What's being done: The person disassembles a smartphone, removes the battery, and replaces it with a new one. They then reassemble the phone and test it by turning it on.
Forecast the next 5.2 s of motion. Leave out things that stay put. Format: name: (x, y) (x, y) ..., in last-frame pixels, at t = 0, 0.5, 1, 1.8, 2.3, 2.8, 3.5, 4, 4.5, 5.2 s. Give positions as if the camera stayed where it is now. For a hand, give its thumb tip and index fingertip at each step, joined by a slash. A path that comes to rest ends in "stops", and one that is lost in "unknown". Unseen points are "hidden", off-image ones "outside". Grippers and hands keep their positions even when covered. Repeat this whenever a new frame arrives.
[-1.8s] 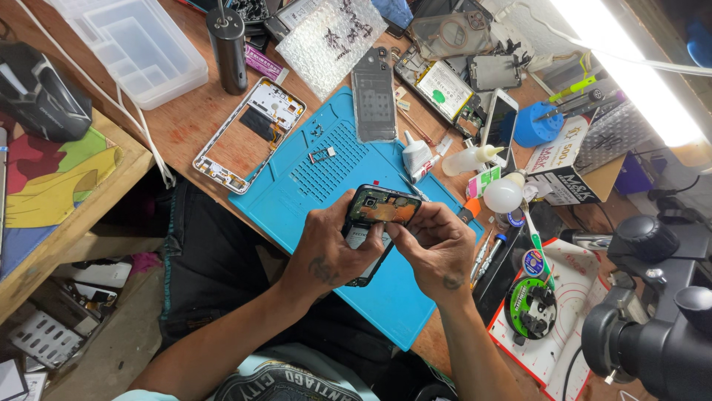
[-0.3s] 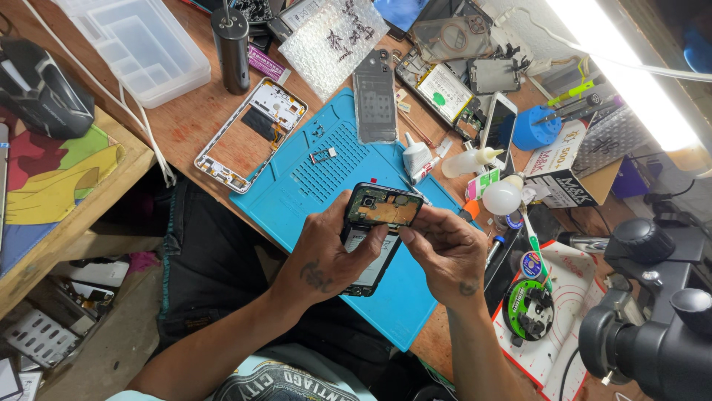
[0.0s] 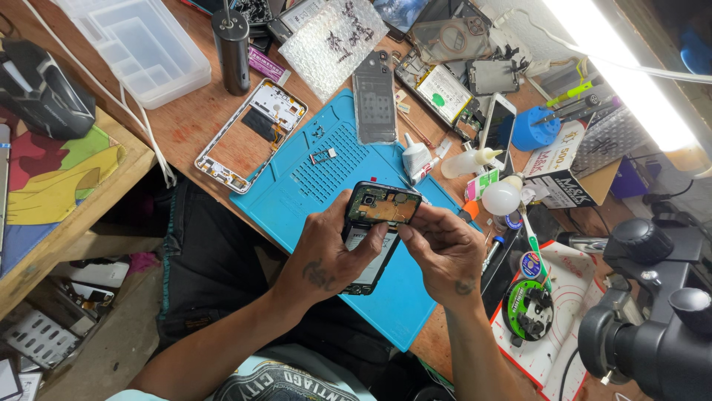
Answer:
black Tecno smartphone: (374, 235) (374, 236) (375, 236) (373, 232) (367, 220) (377, 212) (383, 213) stops
left hand: (387, 227)/(373, 219) (386, 229)/(371, 220) (385, 231)/(373, 222) (381, 219)/(376, 208) (363, 204)/(364, 191) (359, 216)/(374, 185) (378, 234)/(381, 202) (374, 237)/(378, 208) (373, 239)/(378, 210) (376, 236)/(385, 205)
right hand: (404, 230)/(409, 209) (403, 231)/(408, 210) (399, 231)/(408, 214) (397, 220)/(405, 199) (390, 212)/(397, 181) (352, 246)/(385, 185) (372, 249)/(385, 195) stops

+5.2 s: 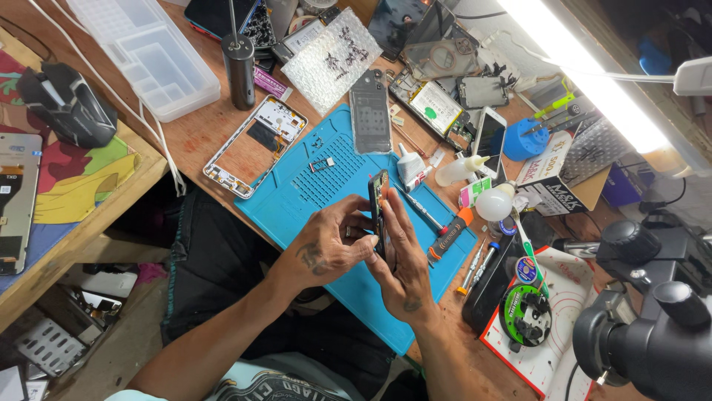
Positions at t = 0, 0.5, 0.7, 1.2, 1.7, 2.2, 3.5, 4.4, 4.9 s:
black Tecno smartphone: (382, 218) (385, 217) (385, 219) (385, 219) (385, 219) (385, 219) (410, 222) (405, 221) (381, 222)
left hand: (373, 239)/(382, 211) (376, 238)/(386, 210) (377, 239)/(386, 211) (378, 241)/(386, 211) (377, 239)/(385, 210) (377, 240)/(383, 209) (384, 216)/(392, 211) (390, 241)/(387, 239) (371, 220)/(355, 240)
right hand: (368, 254)/(382, 204) (374, 251)/(389, 201) (374, 252)/(389, 202) (375, 254)/(389, 204) (374, 253)/(388, 203) (375, 253)/(389, 203) (437, 236)/(411, 206) (440, 225)/(399, 200) (392, 235)/(381, 218)

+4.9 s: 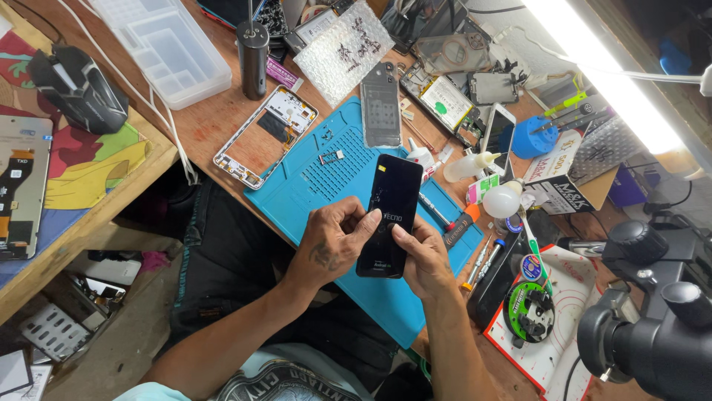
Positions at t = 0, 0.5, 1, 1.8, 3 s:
left hand: (380, 213)/(363, 234) (362, 197)/(364, 204) (367, 199)/(359, 209) (356, 195)/(351, 208) (315, 182)/(310, 205)
right hand: (399, 230)/(388, 213) (401, 226)/(394, 208) (393, 228)/(391, 206) (394, 224)/(391, 203) (379, 234)/(387, 216)

